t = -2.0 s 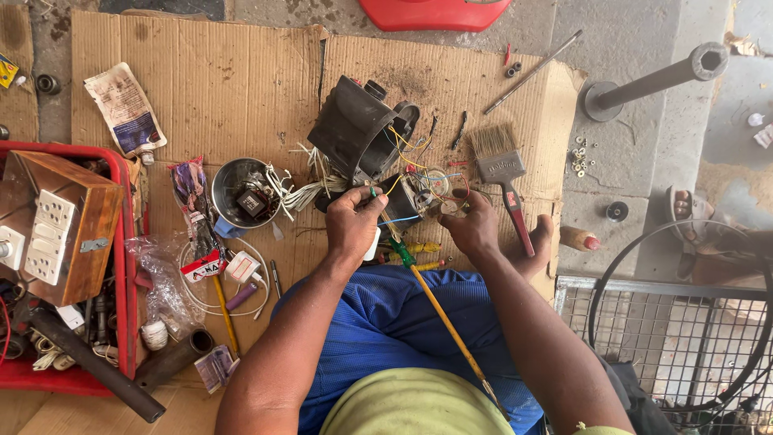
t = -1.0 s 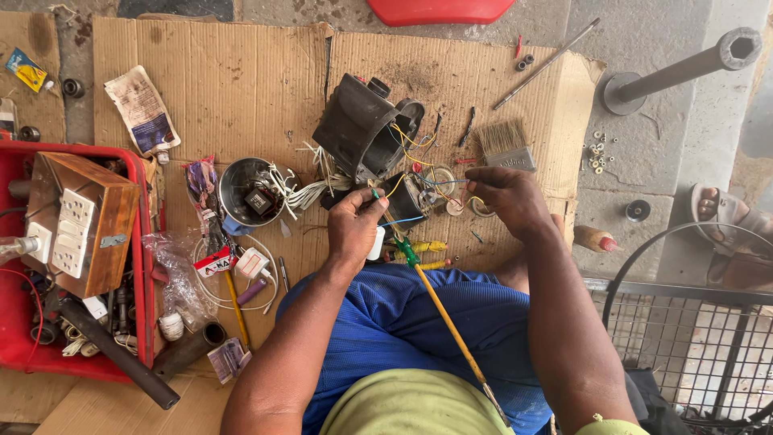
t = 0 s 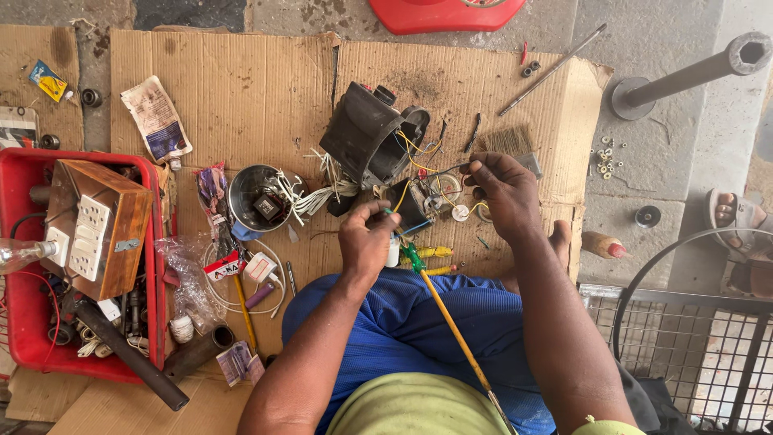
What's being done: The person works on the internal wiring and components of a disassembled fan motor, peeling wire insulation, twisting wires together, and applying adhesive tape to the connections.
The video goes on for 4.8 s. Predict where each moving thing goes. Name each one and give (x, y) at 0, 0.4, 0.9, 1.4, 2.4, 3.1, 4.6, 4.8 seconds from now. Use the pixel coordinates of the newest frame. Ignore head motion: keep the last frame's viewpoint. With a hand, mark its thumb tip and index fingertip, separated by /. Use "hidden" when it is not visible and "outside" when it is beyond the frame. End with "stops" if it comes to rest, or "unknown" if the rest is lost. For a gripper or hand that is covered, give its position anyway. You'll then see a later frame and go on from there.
white capacitor with blue and yellow wires: (393, 251) hidden hidden hidden hidden hidden (370, 246) (370, 246)
small black fan motor with wires: (411, 205) (383, 207) (376, 210) (419, 199) (407, 205) (411, 208) (398, 208) (398, 208)
left hand: (398, 217)/(391, 202) (462, 198)/(448, 155) (440, 207)/(433, 196) (438, 215)/(400, 175) (418, 225)/(387, 157) (424, 235)/(400, 171) (376, 206)/(371, 206) (378, 198)/(367, 193)
right hand: (476, 166)/(471, 160) (464, 180)/(461, 172) (466, 185)/(465, 183) (469, 187)/(464, 187) (475, 186)/(471, 183) (475, 184)/(472, 182) (462, 214)/(458, 208) (460, 224)/(456, 218)

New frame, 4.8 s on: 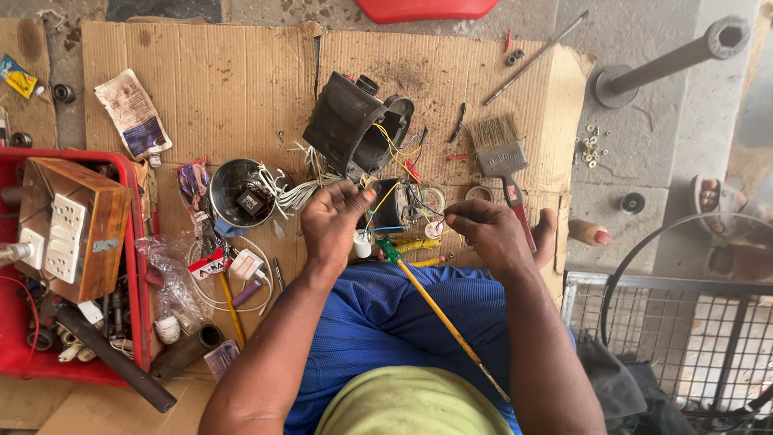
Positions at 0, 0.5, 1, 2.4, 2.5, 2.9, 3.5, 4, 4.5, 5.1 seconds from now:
left hand: (366, 194)/(355, 189) (368, 159)/(364, 152) (430, 139)/(413, 124) (381, 171)/(377, 164) (396, 177)/(391, 167) (457, 230)/(459, 205) (444, 215)/(446, 203) (412, 202)/(414, 195) (420, 209)/(420, 202) (414, 210)/(415, 204)
right hand: (449, 219)/(446, 213) (473, 191)/(469, 188) (481, 187)/(477, 185) (484, 192)/(480, 189) (482, 196)/(478, 191) (467, 224)/(459, 220) (475, 205)/(467, 194) (447, 217)/(453, 200) (442, 209)/(447, 199) (454, 214)/(449, 199)

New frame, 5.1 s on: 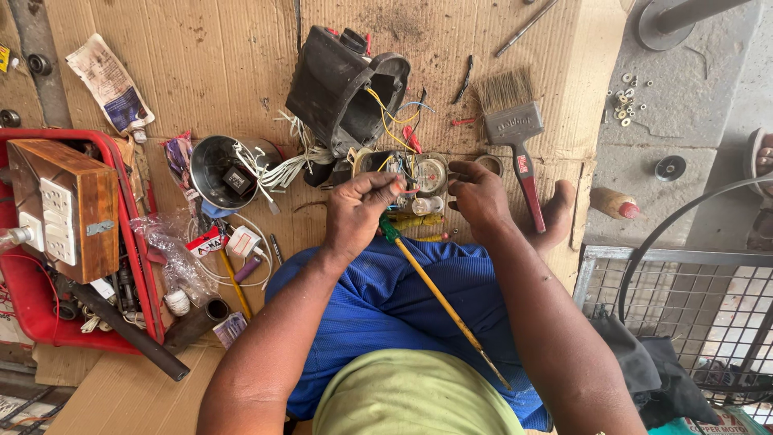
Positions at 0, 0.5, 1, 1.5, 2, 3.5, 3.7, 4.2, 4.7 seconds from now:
white cylindrical capacitor with yellow leads: (425, 205) (425, 205) (425, 205) (425, 205) (428, 204) (439, 207) (441, 205) (430, 208) hidden
left hand: (398, 186)/(400, 179) (400, 195)/(402, 190) (397, 193)/(399, 188) (392, 194)/(396, 190) (390, 194)/(392, 189) (389, 189)/(393, 180) (390, 187)/(393, 177) (385, 184)/(388, 173) (390, 169)/(394, 161)
right hand: (450, 184)/(447, 166) (450, 181)/(445, 166) (444, 176)/(449, 177) (452, 179)/(457, 172) (415, 208)/(417, 188) (433, 194)/(442, 175) (432, 194)/(443, 174) (424, 194)/(429, 184) (425, 201)/(433, 196)

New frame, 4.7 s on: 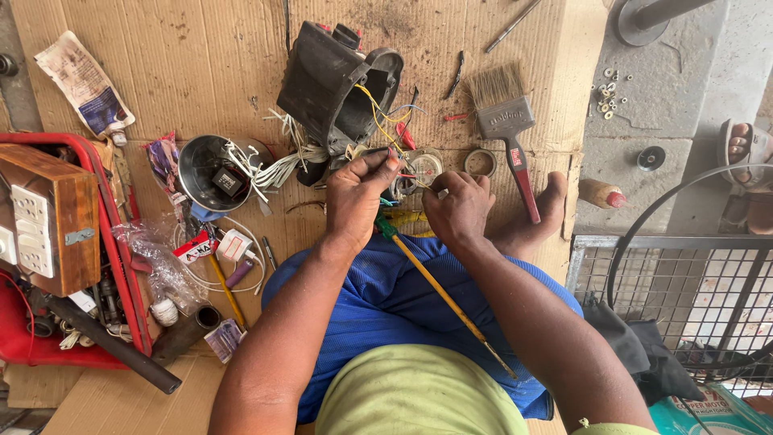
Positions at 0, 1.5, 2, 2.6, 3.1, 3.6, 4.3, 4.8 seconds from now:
white cylindrical capacitor with yellow leads: hidden hidden (433, 173) (429, 147) (434, 125) (432, 128) hidden hidden
bunch of thin yellow wires: (378, 118) (390, 114) (390, 109) (384, 102) (387, 99) (387, 103) stops
left hand: (395, 162)/(398, 154) (408, 165)/(413, 142) (412, 166)/(422, 136) (431, 124)/(431, 123) (420, 127)/(425, 115) (415, 136)/(417, 104) (421, 134)/(396, 107) (427, 143)/(418, 123)
right hand: (426, 194)/(434, 189) (438, 186)/(440, 182) (447, 172)/(452, 169) (418, 185)/(423, 171) (455, 174)/(451, 146) (429, 141)/(430, 119) (442, 129)/(439, 117) (443, 129)/(444, 115)

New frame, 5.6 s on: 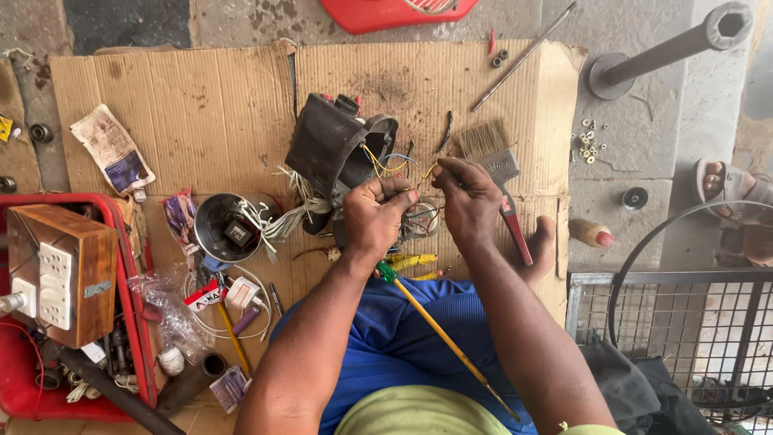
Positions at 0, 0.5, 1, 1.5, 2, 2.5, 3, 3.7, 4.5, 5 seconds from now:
white cylindrical capacitor with yellow leads: hidden hidden hidden (681, 171) (649, 166) stops
bunch of thin yellow wires: (377, 166) (381, 163) (391, 169) (380, 158) (393, 156) (391, 157) (391, 166) (386, 165) stops
left hand: (415, 192)/(409, 184) (416, 195)/(411, 188) (413, 200)/(410, 194) (400, 193)/(396, 180) (406, 189)/(402, 179) (406, 180)/(399, 171) (379, 166)/(380, 159) (384, 191)/(401, 182) (404, 207)/(408, 180) (415, 200)/(404, 179)
right hand: (439, 171)/(442, 159) (438, 169)/(441, 160) (609, 104)/(604, 95) (723, 151)/(724, 144) (651, 172)/(657, 163) (402, 203)/(403, 191) (437, 187)/(433, 179) (443, 197)/(439, 199) (444, 185)/(443, 187) (442, 185)/(437, 185)

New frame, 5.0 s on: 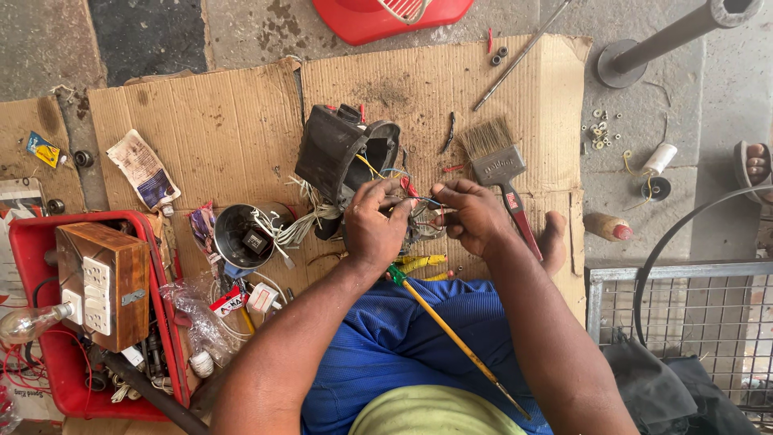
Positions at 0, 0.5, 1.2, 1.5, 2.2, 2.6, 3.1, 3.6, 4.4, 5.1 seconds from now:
left hand: (411, 204)/(399, 184) (415, 220)/(409, 190) (395, 203)/(384, 170) (409, 206)/(410, 181) (348, 188)/(351, 180) (380, 196)/(382, 184) (399, 183)/(398, 152) (399, 181)/(399, 175) (401, 195)/(405, 184) (396, 198)/(401, 191)
right hand: (439, 188)/(435, 188) (460, 164)/(443, 177) (442, 191)/(443, 177) (422, 189)/(418, 183) (421, 209)/(422, 201) (411, 219)/(409, 209) (413, 188)/(411, 178) (419, 176)/(416, 168) (420, 187)/(419, 186) (416, 194)/(408, 197)

